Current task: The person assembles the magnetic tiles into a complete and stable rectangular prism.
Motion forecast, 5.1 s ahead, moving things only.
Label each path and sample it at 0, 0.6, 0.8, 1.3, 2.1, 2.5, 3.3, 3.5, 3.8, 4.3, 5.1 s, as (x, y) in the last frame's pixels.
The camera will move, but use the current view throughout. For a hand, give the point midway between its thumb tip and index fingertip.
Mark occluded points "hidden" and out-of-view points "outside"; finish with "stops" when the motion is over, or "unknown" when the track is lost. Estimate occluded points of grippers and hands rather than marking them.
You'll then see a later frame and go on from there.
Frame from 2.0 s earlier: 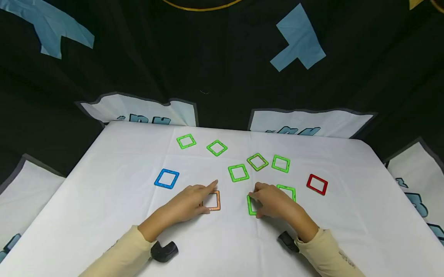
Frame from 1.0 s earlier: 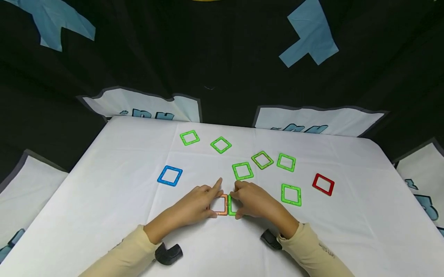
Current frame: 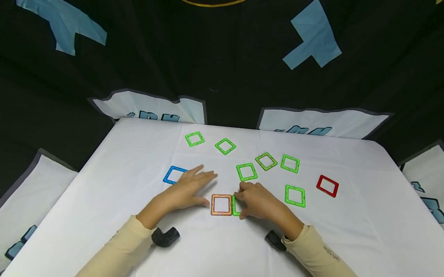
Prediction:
blue square magnetic tile: (176, 175) (177, 178) (180, 179) (197, 183) (205, 200) (210, 202) stops
green square magnetic tile: (195, 139) (195, 139) (195, 139) (195, 139) (195, 139) (195, 139) (195, 139) (195, 139) (195, 139) (194, 141) (212, 164)
left hand: (208, 191) (179, 175) (182, 180) (197, 189) (203, 203) (207, 205) stops
right hand: (232, 207) (232, 206) (232, 206) (232, 206) (232, 206) (232, 205) (232, 206) (230, 206) (211, 169) (186, 142) (206, 164)

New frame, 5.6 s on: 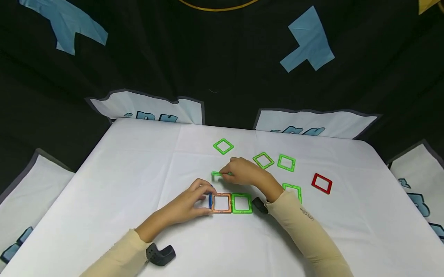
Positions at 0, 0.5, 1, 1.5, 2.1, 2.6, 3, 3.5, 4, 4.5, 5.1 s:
green square magnetic tile: (221, 177) (222, 184) (221, 186) stops
green square magnetic tile: (223, 146) (223, 146) (223, 146) (223, 146) (223, 146) (223, 146) (223, 146) (227, 153) (236, 164) (222, 190) (221, 193)
left hand: (210, 203) (210, 203) (209, 202) (211, 201) (211, 193) stops
right hand: (216, 176) (218, 182) (217, 185) (217, 185) (219, 173) (218, 141) (214, 144) (220, 150) (229, 164) (215, 190) (214, 194)

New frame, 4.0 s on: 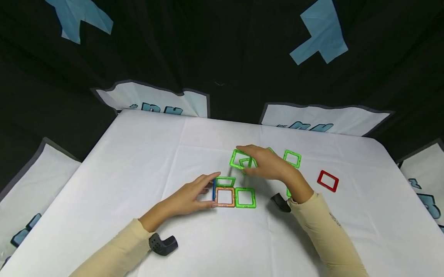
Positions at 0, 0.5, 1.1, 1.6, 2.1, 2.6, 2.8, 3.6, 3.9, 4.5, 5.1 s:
green square magnetic tile: (241, 159) (226, 185) stops
green square magnetic tile: (249, 165) (249, 165) (249, 165) (249, 165) (249, 165) (249, 165) (249, 165) (253, 175) (256, 180) (222, 207) (223, 202)
right hand: (234, 159) (219, 185) (218, 189) (219, 187) (239, 159) (244, 158) (244, 163) (247, 169) (251, 177) (222, 204) (224, 199)

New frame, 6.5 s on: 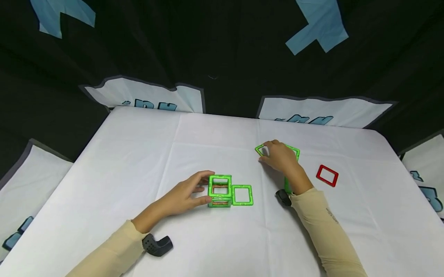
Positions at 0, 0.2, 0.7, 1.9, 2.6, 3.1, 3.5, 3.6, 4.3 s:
green magnetic tile with red back: (266, 151) (265, 151) (255, 160) (242, 178) stops
green square magnetic tile: (291, 153) (291, 153) (291, 153) (291, 153) (291, 153) (291, 153) (290, 152) (290, 153) (283, 160)
right hand: (257, 152) (260, 153) (250, 166) (239, 178) (237, 178) (256, 159) (279, 151) (281, 152) (277, 159)

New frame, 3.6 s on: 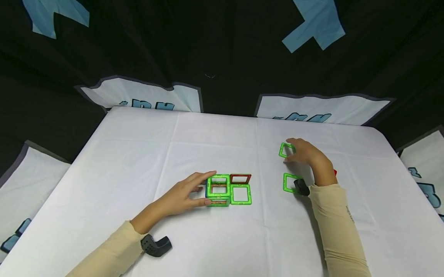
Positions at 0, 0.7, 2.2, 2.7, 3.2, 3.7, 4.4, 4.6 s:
green square magnetic tile: (288, 152) (281, 159) (241, 184) stops
green square magnetic tile: (293, 183) (293, 183) (293, 183) (293, 183) (293, 183) (287, 180) (262, 184) (260, 184)
right hand: (279, 150) (275, 158) (237, 186) (239, 185) (273, 178) (275, 179) (250, 184) (249, 184)

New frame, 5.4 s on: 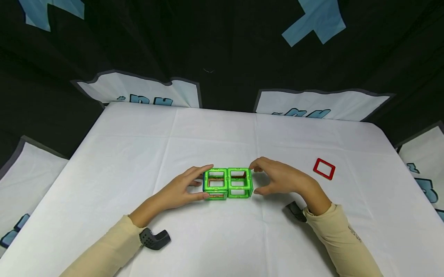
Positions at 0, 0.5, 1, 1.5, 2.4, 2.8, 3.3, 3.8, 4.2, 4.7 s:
red square magnetic tile: (324, 169) (324, 169) (324, 169) (324, 170) (295, 166) (273, 178) (249, 196) (238, 198) stops
right hand: (247, 180) (269, 164) (308, 154) (321, 166) (296, 164) (277, 175) (252, 193) (238, 196) (237, 193) (239, 191)

